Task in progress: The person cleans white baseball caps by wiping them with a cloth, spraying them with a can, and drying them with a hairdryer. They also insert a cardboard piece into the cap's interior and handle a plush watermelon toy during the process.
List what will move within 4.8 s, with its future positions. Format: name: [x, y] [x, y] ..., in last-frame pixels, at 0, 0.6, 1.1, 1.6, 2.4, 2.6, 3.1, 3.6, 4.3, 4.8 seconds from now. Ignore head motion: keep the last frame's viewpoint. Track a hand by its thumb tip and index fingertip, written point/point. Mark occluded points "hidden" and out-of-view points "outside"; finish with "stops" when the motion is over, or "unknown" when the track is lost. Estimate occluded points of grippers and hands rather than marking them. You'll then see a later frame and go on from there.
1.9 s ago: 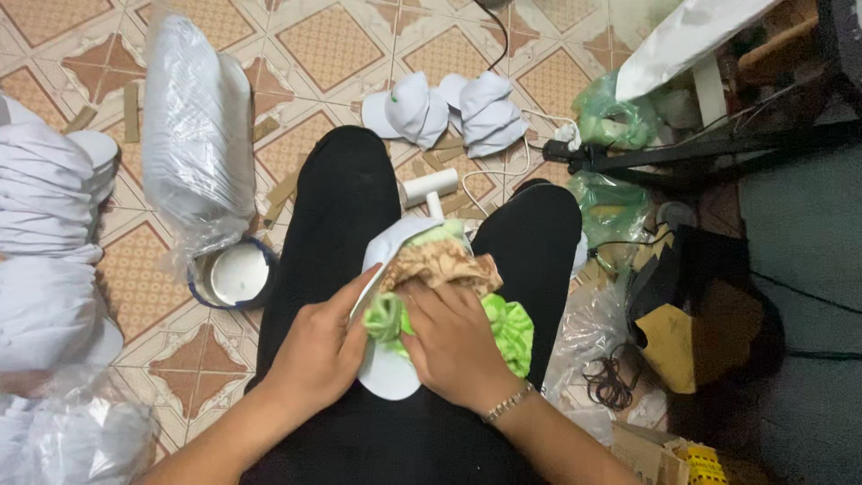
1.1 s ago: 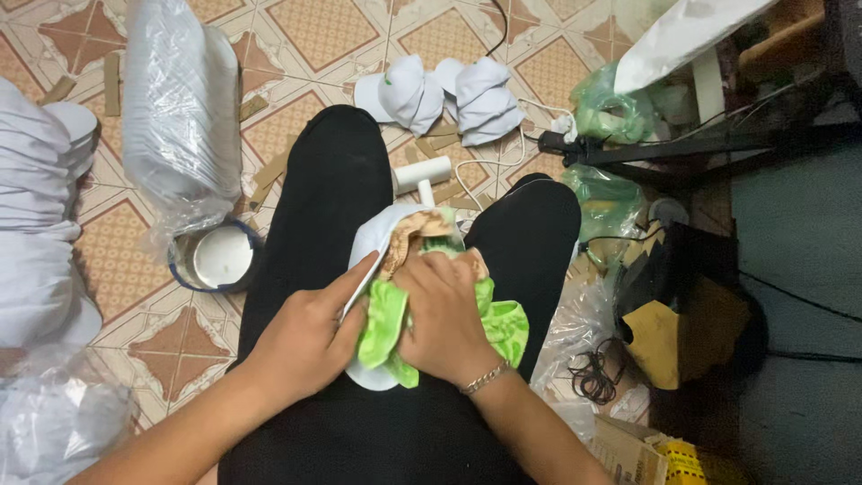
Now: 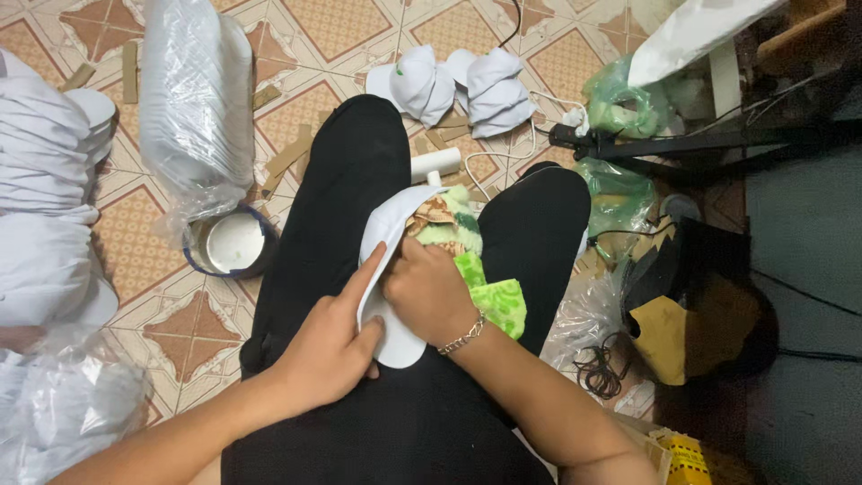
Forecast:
white baseball cap with green sprout logo: [388, 263] [385, 280] [376, 292] [385, 283] [408, 271] [421, 271] [430, 255] [415, 254] [400, 243] [396, 237]
green and brown plush cloth bundle: [465, 267] [437, 270] [423, 288] [431, 267] [463, 259] [482, 241] [466, 260] [449, 281] [445, 258] [437, 257]
left hand: [373, 329]/[384, 243] [375, 342]/[368, 237] [359, 319]/[359, 225] [365, 341]/[374, 261] [403, 368]/[386, 251] [414, 376]/[401, 257] [404, 328]/[400, 313] [398, 311]/[390, 306] [381, 300]/[368, 320] [373, 310]/[355, 335]
right hand: [391, 289]/[394, 286] [411, 325]/[392, 303] [421, 336]/[433, 287] [388, 316]/[382, 309] [406, 330]/[408, 327] [387, 330]/[397, 293] [397, 302]/[413, 271] [410, 332]/[414, 312] [376, 287]/[380, 283] [377, 302]/[374, 297]

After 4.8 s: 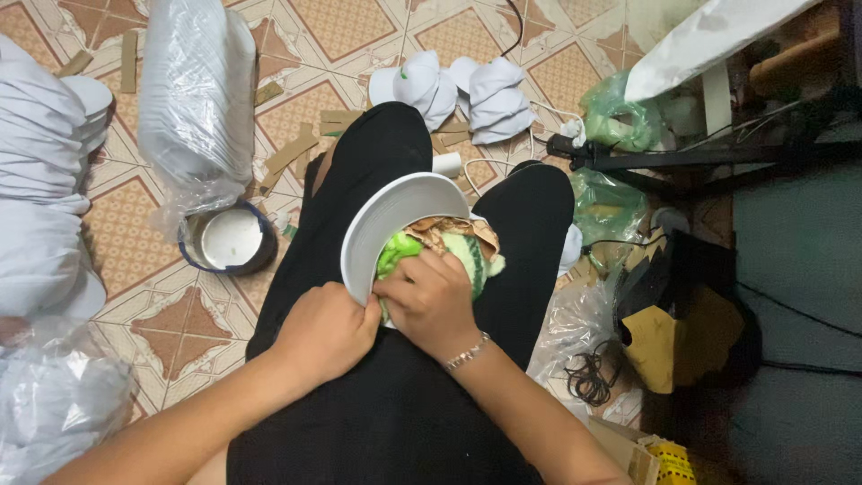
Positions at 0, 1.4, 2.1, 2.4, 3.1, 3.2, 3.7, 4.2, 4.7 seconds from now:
white baseball cap with green sprout logo: [404, 232] [465, 213] [426, 61] [400, 65] outside outside [491, 34] [492, 45] [498, 61]
white handheld steamer (hairdryer-like): [446, 166] [446, 166] [446, 166] [437, 201] [570, 103] [599, 95] [649, 46] [649, 33] [623, 54]
left hand: [378, 302]/[359, 327] [418, 204]/[367, 127] [425, 91]/[429, 83] [390, 94]/[392, 82] [443, 57]/[448, 29] [452, 53]/[458, 27] [477, 64]/[483, 37] [480, 80]/[483, 60] [486, 101]/[488, 74]
right hand: [382, 296]/[380, 290] [498, 207]/[561, 157] [452, 170]/[473, 169] [426, 238]/[440, 236] [539, 154]/[543, 150] [560, 154]/[562, 151] [569, 117]/[564, 128] [574, 119]/[569, 129] [549, 120]/[549, 129]

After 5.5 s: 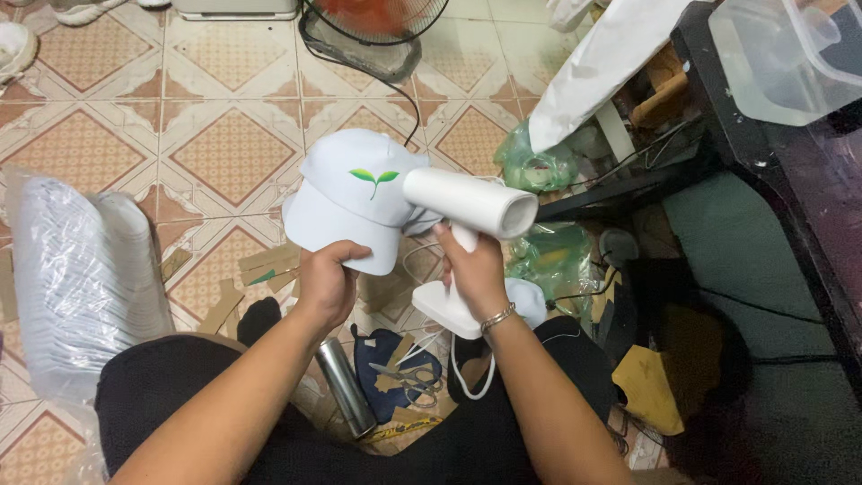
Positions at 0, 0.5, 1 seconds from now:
white handheld steamer (hairdryer-like): [466, 226] [449, 241] [438, 251]
right hand: [431, 233]/[437, 240] [423, 241]/[426, 247] [412, 257]/[415, 259]

